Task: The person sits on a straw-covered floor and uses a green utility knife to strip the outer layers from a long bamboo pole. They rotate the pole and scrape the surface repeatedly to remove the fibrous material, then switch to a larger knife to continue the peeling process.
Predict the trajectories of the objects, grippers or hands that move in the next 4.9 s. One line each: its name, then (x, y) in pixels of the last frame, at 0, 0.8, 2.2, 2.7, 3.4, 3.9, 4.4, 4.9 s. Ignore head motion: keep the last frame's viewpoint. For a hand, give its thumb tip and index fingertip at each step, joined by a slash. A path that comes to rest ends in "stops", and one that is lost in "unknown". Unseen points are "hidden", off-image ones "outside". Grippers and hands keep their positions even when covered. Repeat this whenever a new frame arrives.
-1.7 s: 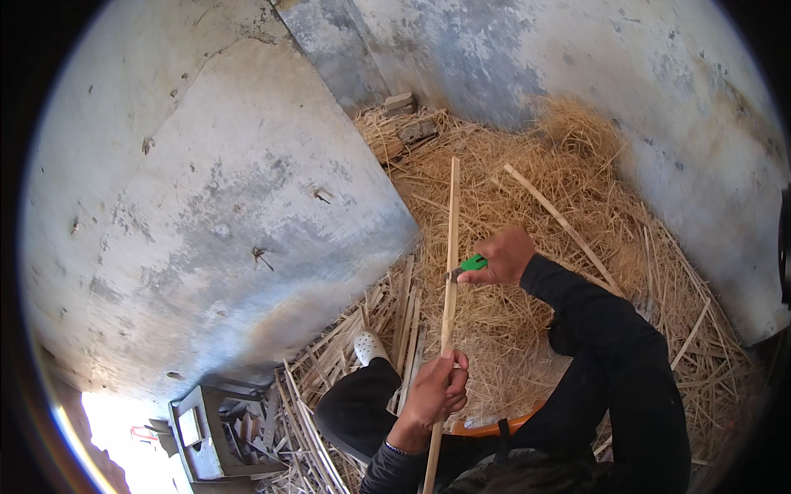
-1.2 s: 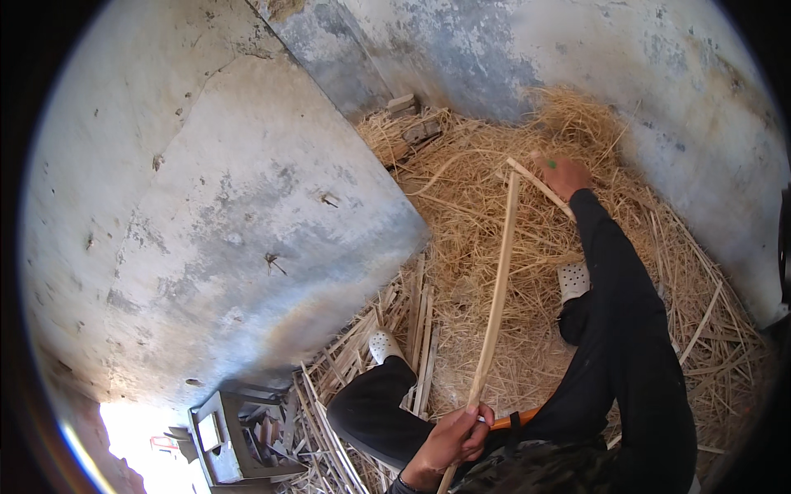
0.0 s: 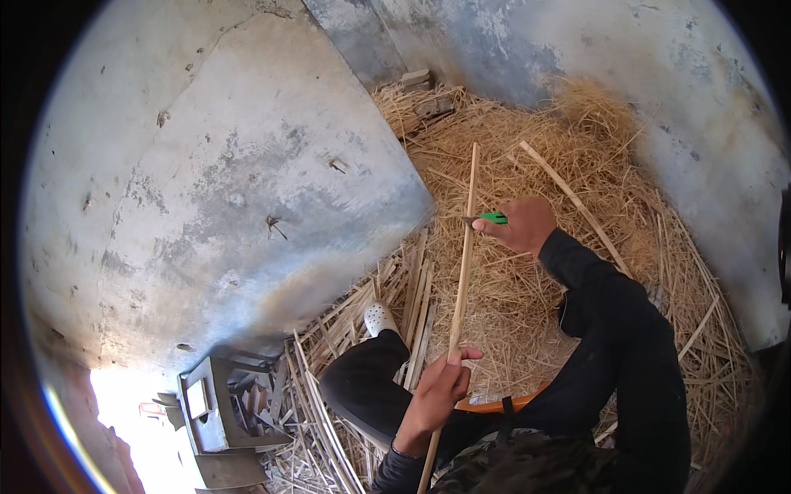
long bamboo strip: (459, 314) (488, 322) (453, 312) (424, 319) (451, 314) (460, 316) (443, 315) (441, 307)
green utility knife: (491, 219) (540, 152) (481, 224) (511, 190) (479, 231) (491, 204) (523, 178) (470, 265)
left hand: (453, 352)/(478, 354) (468, 394)/(489, 395) (456, 361)/(468, 349) (418, 364)/(447, 356) (441, 354)/(469, 349) (450, 366)/(479, 363) (425, 377)/(459, 376) (426, 349)/(457, 358)
right hand: (473, 238)/(508, 238) (525, 148)/(552, 173) (465, 236)/(507, 234) (490, 192)/(527, 207) (465, 247)/(504, 241) (473, 224)/(515, 219) (500, 181)/(531, 197) (457, 276)/(498, 259)

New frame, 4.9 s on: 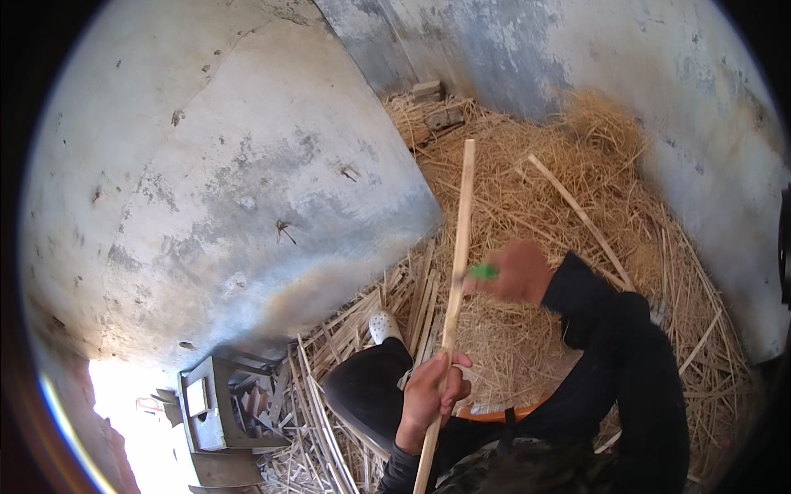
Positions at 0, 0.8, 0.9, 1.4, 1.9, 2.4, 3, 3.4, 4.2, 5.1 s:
long bamboo strip: (452, 311) (457, 314) (454, 316) (450, 305) (457, 307) (472, 321) (470, 317) (475, 324) (452, 316) (462, 325)
green utility knife: (482, 272) (489, 254) (488, 243) (485, 297) (483, 278) (518, 204) (507, 221) (518, 197) (487, 265) (501, 211)
left hand: (436, 352)/(466, 361) (442, 361)/(459, 376) (445, 367)/(461, 383) (434, 351)/(460, 367) (440, 349)/(462, 366) (448, 376)/(471, 394) (447, 371)/(471, 390) (454, 384)/(475, 404) (438, 362)/(462, 377) (442, 371)/(465, 385)
right hand: (470, 282)/(510, 267) (473, 274)/(505, 250) (482, 246)/(515, 233) (479, 300)/(510, 281) (471, 290)/(503, 270) (493, 224)/(522, 232) (491, 235)/(522, 235) (506, 206)/(529, 207) (470, 293)/(508, 275) (480, 242)/(517, 241)

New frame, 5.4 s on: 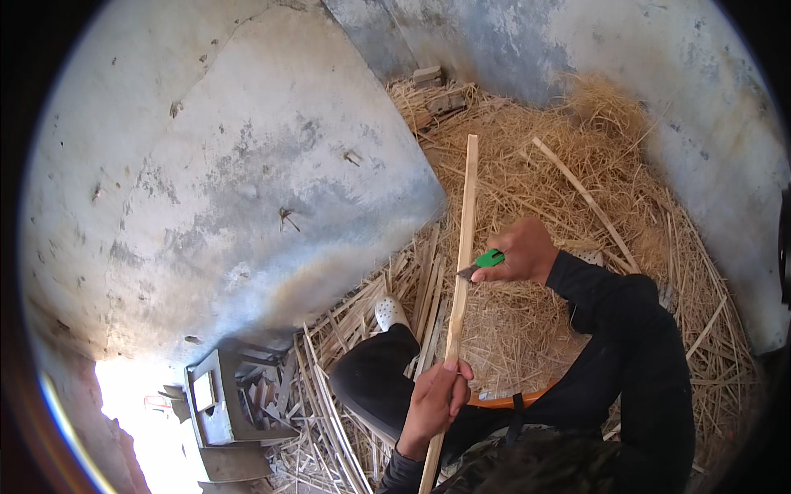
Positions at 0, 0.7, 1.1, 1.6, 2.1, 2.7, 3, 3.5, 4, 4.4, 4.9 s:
long bamboo strip: (457, 311) (461, 310) (459, 309) (513, 319) (461, 305) (454, 311) (469, 312) (445, 313) (465, 304) (468, 308) (487, 317)
green utility knife: (487, 261) (488, 268) (486, 287) (576, 136) (500, 238) (479, 275) (506, 186) (505, 227) (497, 239) (501, 230) (536, 150)
left hand: (446, 358)/(469, 373) (445, 367)/(463, 383) (441, 369)/(458, 386) (464, 401)/(484, 422) (448, 361)/(469, 378) (442, 373)/(461, 392) (448, 376)/(465, 397) (435, 375)/(454, 391) (448, 373)/(466, 393) (448, 378)/(466, 398) (464, 391)/(477, 412)
right hand: (475, 277)/(513, 258) (476, 293)/(513, 274) (477, 294)/(512, 272) (545, 135)/(573, 160) (485, 264)/(524, 253) (470, 285)/(502, 264) (486, 215)/(522, 212) (493, 238)/(519, 236) (482, 267)/(514, 254) (479, 262)/(513, 251) (518, 159)/(550, 174)

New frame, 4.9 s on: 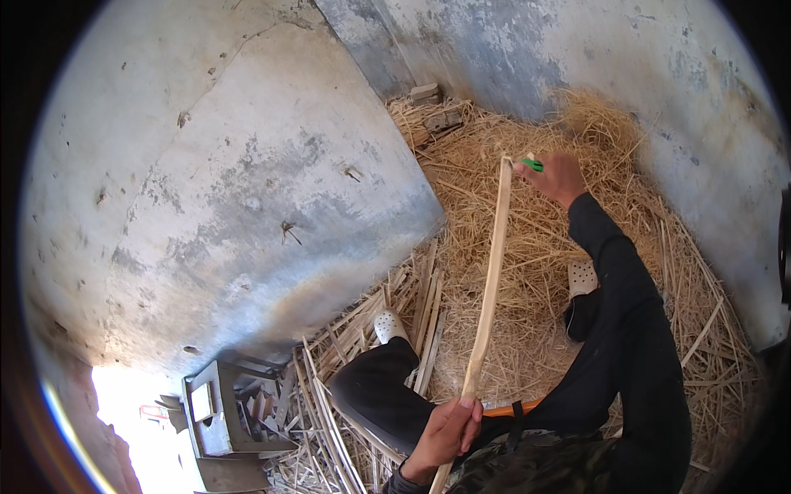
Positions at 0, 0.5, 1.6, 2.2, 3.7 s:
long bamboo strip: (486, 324) (440, 320) (480, 328) (463, 316) (458, 311)
green utility knife: (530, 164) (508, 224) (519, 180) (485, 292) (492, 257)
left hand: (464, 395)/(478, 415) (433, 368)/(453, 385) (460, 389)/(476, 406) (450, 367)/(454, 393) (444, 369)/(455, 391)
right hand: (513, 174)/(544, 187) (495, 236)/(530, 235) (499, 196)/(531, 208) (475, 305)/(510, 281) (478, 291)/(509, 275)

